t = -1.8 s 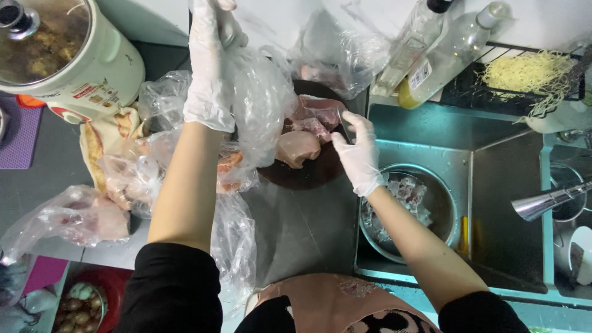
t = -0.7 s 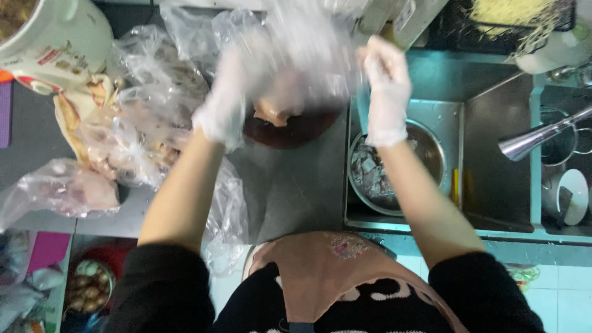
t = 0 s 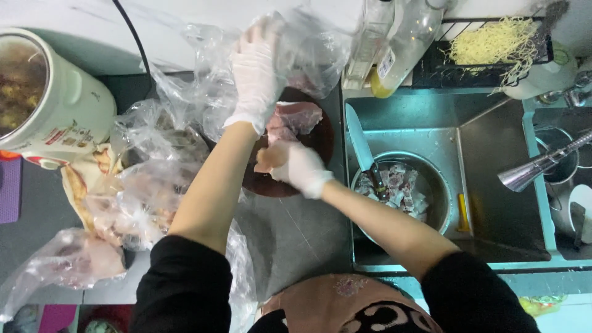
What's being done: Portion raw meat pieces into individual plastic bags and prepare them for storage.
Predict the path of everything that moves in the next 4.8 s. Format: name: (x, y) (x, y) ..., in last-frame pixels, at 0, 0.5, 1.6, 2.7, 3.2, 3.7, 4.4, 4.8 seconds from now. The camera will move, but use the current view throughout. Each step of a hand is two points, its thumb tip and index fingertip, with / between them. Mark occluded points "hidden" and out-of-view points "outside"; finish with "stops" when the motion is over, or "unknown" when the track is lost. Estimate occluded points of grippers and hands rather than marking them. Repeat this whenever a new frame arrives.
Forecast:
clear bag for meat portion: (310, 56) (278, 42) (281, 62) (271, 259) (288, 270) (287, 266) (280, 258) (283, 259)
pale raw meat piece: (271, 159) (305, 60) (279, 61) (268, 269) (289, 279) (288, 276) (281, 263) (283, 263)
left hand: (289, 50)/(276, 27) (274, 41)/(257, 22) (247, 28)/(250, 22) (303, 248)/(295, 187) (284, 240)/(293, 262) (289, 250)/(285, 233) (250, 271)/(242, 278) (140, 189)/(96, 179)
right hand: (276, 165)/(277, 158) (318, 29)/(319, 33) (322, 67)/(329, 67) (287, 237)/(275, 241) (293, 241)/(285, 231) (288, 237)/(283, 235) (296, 223)/(299, 220) (234, 201)/(203, 174)

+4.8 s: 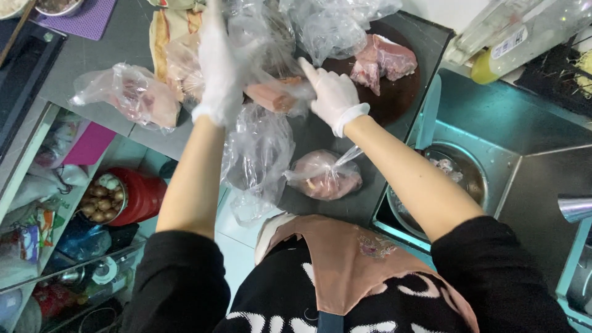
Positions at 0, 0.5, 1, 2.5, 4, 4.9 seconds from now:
clear bag with orange-pink meat: (273, 91) (276, 95) (324, 123) (312, 137) (317, 144) (310, 142)
large clear plastic bag: (257, 157) (257, 157) (257, 157) (257, 157) (257, 157) (267, 138)
left hand: (249, 41)/(222, 6) (268, 66)/(268, 72) (284, 83)/(281, 70) (312, 98)/(306, 102) (311, 143)/(307, 136) (250, 140)/(247, 128)
right hand: (313, 101)/(301, 59) (312, 89)/(313, 96) (365, 99)/(363, 68) (314, 96)/(309, 99) (322, 184)/(324, 153) (326, 163)/(323, 158)

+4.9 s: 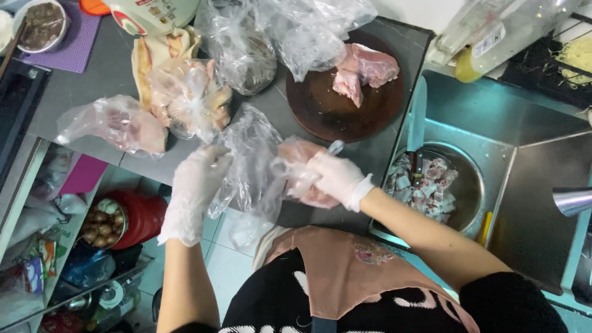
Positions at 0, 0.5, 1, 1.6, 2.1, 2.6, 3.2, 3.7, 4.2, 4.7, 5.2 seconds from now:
kitchen knife: (416, 125) (416, 125) (416, 125) (416, 125) (416, 125) (416, 125) (416, 125) (446, 142) (516, 198) (515, 171) (515, 171)
clear bag for meat portion: (314, 190) (386, 57) (374, 19) (381, 28) (381, 28) (381, 28) hidden hidden hidden hidden hidden
pale raw meat piece: (314, 192) (386, 60) (373, 22) (380, 30) (380, 30) (380, 30) hidden hidden hidden hidden hidden
clear bag with orange-pink meat: (298, 157) (382, 26) outside outside outside outside hidden hidden hidden hidden hidden
round wooden cutting board: (345, 91) (345, 91) (345, 91) (345, 91) (345, 89) (335, 113) (366, 139) stops
steel bowl: (435, 188) (435, 188) (435, 188) (435, 188) (435, 188) (435, 188) (435, 188) (435, 188) (436, 184) (423, 183) (417, 184)
large clear plastic bag: (248, 166) (256, 160) (258, 161) (259, 161) (253, 172) stops
left hand: (236, 163)/(232, 152) (272, 189)/(267, 157) (265, 177)/(267, 161) (274, 135)/(265, 105) (297, 101)/(280, 79) (288, 109)/(272, 88) (331, 172)/(335, 152) (383, 227)/(389, 211) (426, 216)/(424, 202) (405, 196)/(385, 191) (402, 199)/(382, 199)
right hand: (316, 178)/(312, 173) (418, 13)/(409, 15) (394, 13)/(383, 20) (398, 61)/(396, 60) (384, 36)/(386, 42) (388, 106)/(399, 98) (444, 219)/(445, 211) (426, 166)/(430, 163) (490, 222)/(498, 222) (444, 172)/(447, 182) (412, 203)/(413, 195)

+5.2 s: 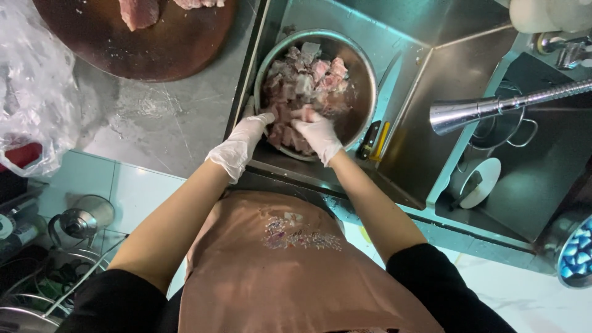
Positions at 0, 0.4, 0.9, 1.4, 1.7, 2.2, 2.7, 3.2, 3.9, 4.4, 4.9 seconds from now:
steel bowl: (315, 95) (316, 94) (316, 96) (316, 94) (316, 96) (326, 97) (328, 99) (329, 99) (328, 101) (326, 97) (309, 93)
chopped meat chunks: (303, 94) (304, 95) (296, 98) (300, 95) (295, 101) (311, 102) (317, 94) (314, 100) (314, 101) (315, 98) (311, 102)
left hand: (275, 117)/(260, 116) (272, 118)/(260, 122) (275, 127)/(256, 117) (272, 126)/(256, 114) (273, 126)/(258, 120) (275, 121)/(262, 103) (278, 125)/(271, 125) (279, 123)/(274, 118) (279, 121)/(275, 118) (285, 112)/(282, 107) (301, 113)/(295, 106)
right hand: (290, 121)/(296, 110) (342, 59)/(346, 73) (300, 91)/(317, 84) (330, 70)/(334, 69) (283, 65)/(301, 76) (330, 116)/(337, 109) (304, 96)/(302, 93) (315, 68)/(329, 64) (334, 105)/(333, 101) (337, 79)/(350, 63) (318, 82)/(331, 66)

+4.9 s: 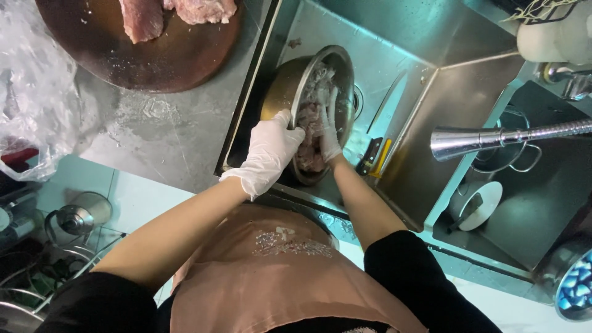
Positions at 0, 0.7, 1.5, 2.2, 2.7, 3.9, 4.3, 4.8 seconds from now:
steel bowl: (310, 113) (292, 111) (293, 105) (298, 105) (339, 132) (295, 137) stops
chopped meat chunks: (313, 120) (314, 114) hidden hidden (334, 129) (216, 158) stops
large clear plastic bag: (35, 97) (35, 97) (35, 97) (35, 97) (35, 97) outside (7, 99) (40, 145)
left hand: (301, 133)/(296, 124) (312, 144)/(303, 143) (332, 150)/(319, 152) (335, 148)/(325, 149) (290, 136)/(286, 129) outside outside outside
right hand: (321, 100)/(334, 85) (327, 96)/(342, 86) (356, 124)/(372, 117) (390, 146)/(413, 140) (340, 129)/(366, 115) outside (66, 154)/(113, 159) (2, 152)/(33, 139)

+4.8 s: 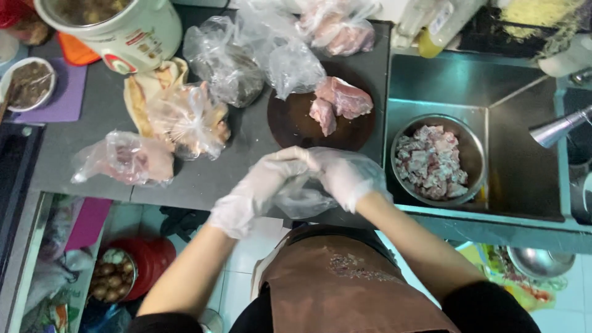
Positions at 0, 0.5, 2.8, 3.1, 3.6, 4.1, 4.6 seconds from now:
large clear plastic bag: (324, 182) (326, 182) (341, 198) stops
clear plastic bag: (293, 65) (293, 65) (250, 140) (240, 153) (236, 143) (245, 123) (245, 123)
clear plastic bag: (268, 20) (268, 20) (268, 20) (268, 20) outside outside (361, 95)
left hand: (312, 167)/(319, 159) (334, 186)/(337, 183) (250, 159)/(210, 133) (228, 186)/(215, 187) (231, 167)/(235, 161) (220, 109)/(221, 101) (295, 110)/(292, 105)
right hand: (320, 183)/(320, 180) (352, 219)/(357, 195) (295, 114)/(283, 89) (266, 152)/(259, 153) (258, 35)/(262, 23) outside (402, 104)/(396, 94)

